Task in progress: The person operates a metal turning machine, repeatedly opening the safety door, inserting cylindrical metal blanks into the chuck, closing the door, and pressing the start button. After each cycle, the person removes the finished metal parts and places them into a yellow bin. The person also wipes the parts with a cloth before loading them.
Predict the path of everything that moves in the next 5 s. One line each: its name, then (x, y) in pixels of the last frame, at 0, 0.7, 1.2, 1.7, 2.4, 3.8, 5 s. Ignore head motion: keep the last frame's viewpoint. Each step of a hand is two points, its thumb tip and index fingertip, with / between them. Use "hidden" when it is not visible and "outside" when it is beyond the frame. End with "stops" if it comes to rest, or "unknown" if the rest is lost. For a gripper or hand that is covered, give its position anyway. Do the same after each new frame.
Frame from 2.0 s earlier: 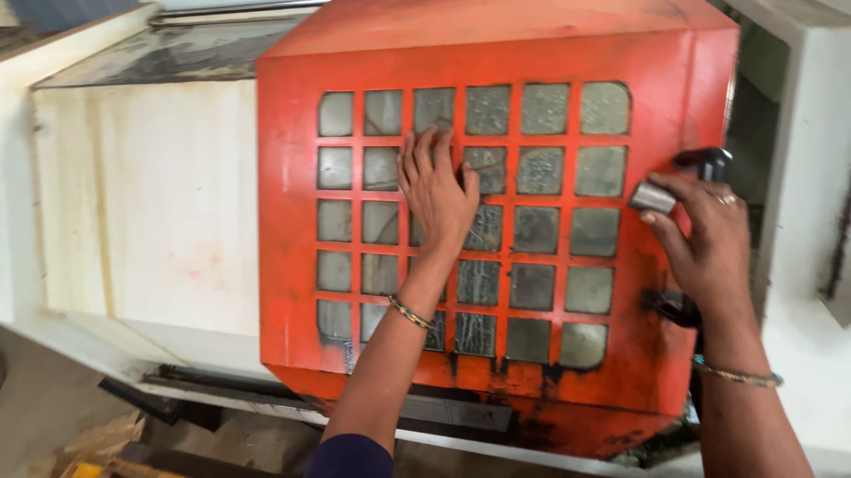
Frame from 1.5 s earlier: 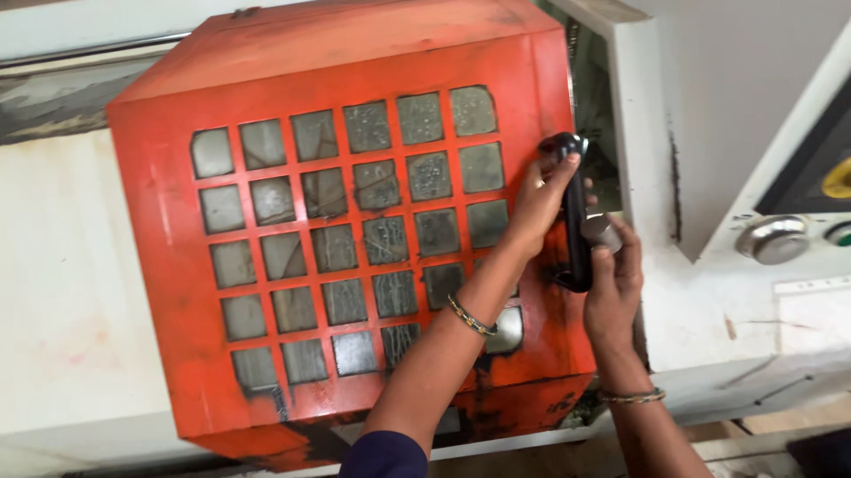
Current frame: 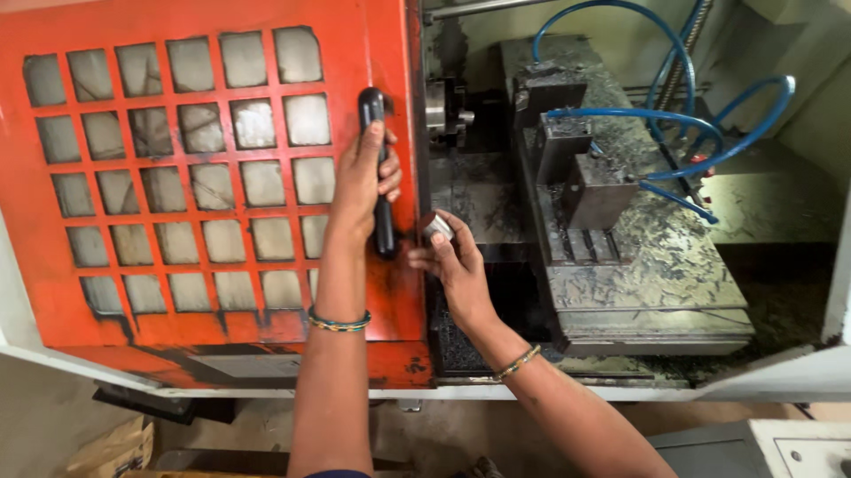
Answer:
orange sliding safety door: (213, 186) (188, 191) (186, 191) (192, 189) stops
small metal cylinder: (437, 230) (491, 182) (474, 149) (475, 149) (460, 136) stops
small metal cylinder: (464, 118) (464, 118) (464, 118) (476, 125) hidden hidden (474, 142)
left hand: (374, 124)/(392, 142) (358, 152)/(335, 159) (352, 168)/(324, 176) (333, 174)/(303, 183) (332, 174)/(305, 183) (329, 178)/(304, 189) (324, 183)/(301, 196)
right hand: (438, 237)/(435, 216) (485, 177)/(493, 164) (474, 121)/(465, 132) (483, 119)/(469, 132) (459, 124)/(460, 125) (463, 126)/(464, 140) (463, 129)/(466, 147)

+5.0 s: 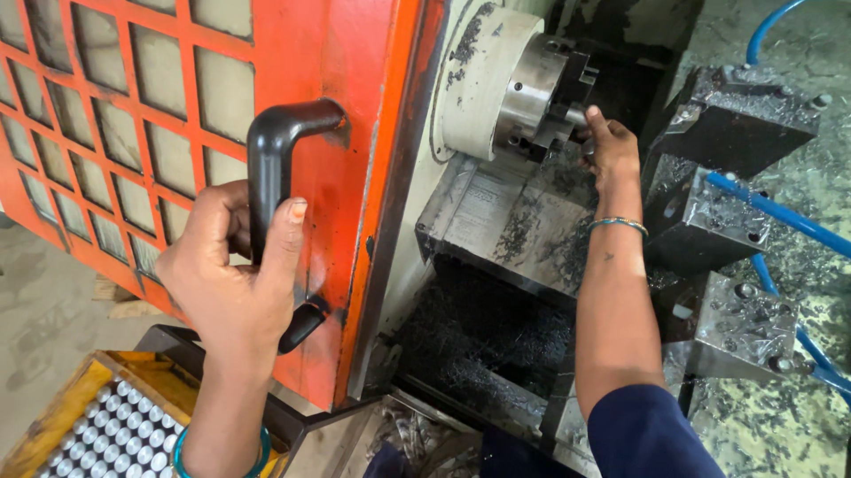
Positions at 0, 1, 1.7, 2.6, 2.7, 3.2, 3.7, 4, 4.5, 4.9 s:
orange sliding safety door: (126, 135) (138, 133) (178, 119) (407, 136) (439, 146) (548, 200) (607, 219) (585, 204) (325, 422) (325, 422)
small metal cylinder: (589, 149) (591, 151) hidden outside outside outside outside outside outside outside
left hand: (297, 198)/(263, 204) (304, 202)/(274, 203) (336, 196)/(352, 179) (561, 295)/(591, 258) (627, 317)/(655, 290) outside outside outside outside outside
right hand: (591, 107)/(584, 132) (596, 101)/(585, 123) (568, 190)/(574, 178) outside outside outside outside outside outside outside

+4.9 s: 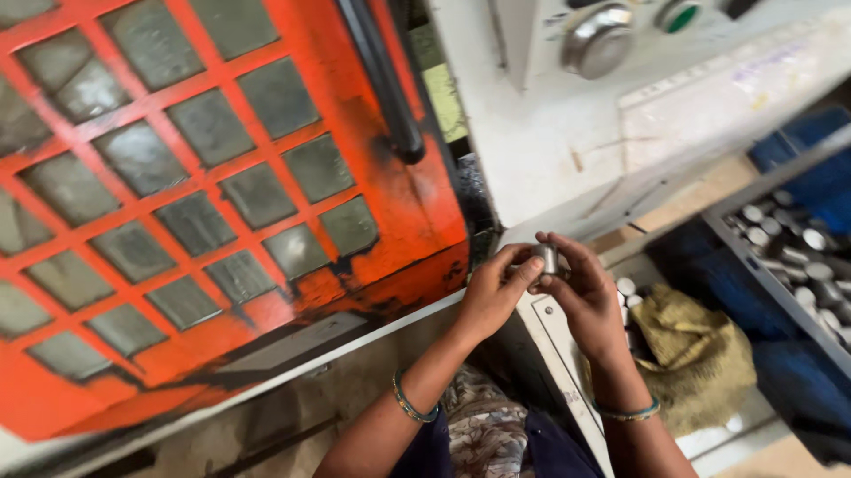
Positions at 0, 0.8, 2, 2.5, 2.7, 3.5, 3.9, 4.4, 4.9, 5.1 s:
small metal cylinder: (544, 259) (340, 311) outside outside outside outside outside outside stops
left hand: (538, 264)/(539, 253) (332, 342)/(301, 312) outside outside outside outside outside outside outside outside
right hand: (543, 278)/(549, 234) (357, 321)/(332, 288) outside outside outside outside outside outside stops

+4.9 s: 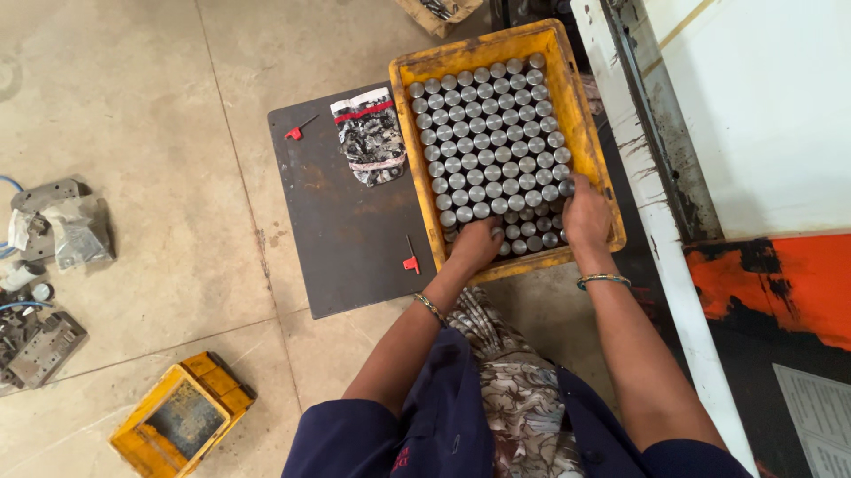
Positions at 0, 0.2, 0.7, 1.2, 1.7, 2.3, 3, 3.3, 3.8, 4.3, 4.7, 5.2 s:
left hand: (504, 232)/(501, 219) (505, 229)/(500, 214) (521, 229)/(521, 212) (539, 234)/(546, 213) (533, 232)/(537, 213) (531, 231)/(534, 214) (558, 158)/(576, 152) (558, 160)/(571, 151) (563, 155)/(571, 147) (551, 138)/(562, 128) (577, 149)/(601, 123) (753, 276)/(793, 277)
right hand: (567, 185)/(567, 161) (568, 186)/(567, 161) (571, 181)/(567, 158) (574, 182)/(579, 180) (552, 211)/(545, 205) (548, 214)/(533, 203) (567, 209)/(560, 206) (564, 210)/(560, 207) (563, 209)/(559, 207) (562, 210)/(559, 208) (595, 218)/(599, 188) (795, 422)/(830, 408)

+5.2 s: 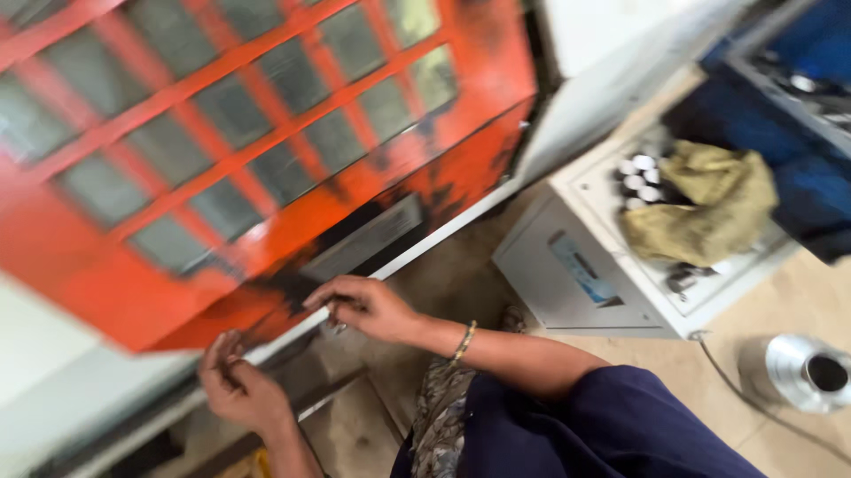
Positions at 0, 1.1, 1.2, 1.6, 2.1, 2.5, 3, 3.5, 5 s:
orange sliding safety door: (246, 113) (246, 113) (246, 113) (246, 113) (246, 113) (246, 113) (246, 113) (246, 113) (199, 55)
small metal cylinder: hidden (610, 180) (610, 180) (606, 183) (644, 173) (663, 167) (671, 141) (669, 127) outside
dirty yellow cloth: (702, 202) (667, 230) (673, 228) (683, 190) (660, 170) (672, 165) (697, 157) (716, 134) (716, 134)
left hand: (232, 361)/(223, 338) (583, 205)/(594, 186) (584, 202)/(592, 177) (593, 193)/(605, 173) (643, 183)/(643, 161) (661, 181)/(668, 153) (676, 154)/(666, 133) (673, 142)/(661, 122) outside
right hand: (337, 309)/(313, 303) (673, 214)/(680, 189) (682, 205)/(683, 185) (693, 175)/(702, 165) (640, 178)/(647, 162) (665, 164)/(663, 158) (693, 162)/(708, 122) (661, 151)/(672, 117) outside

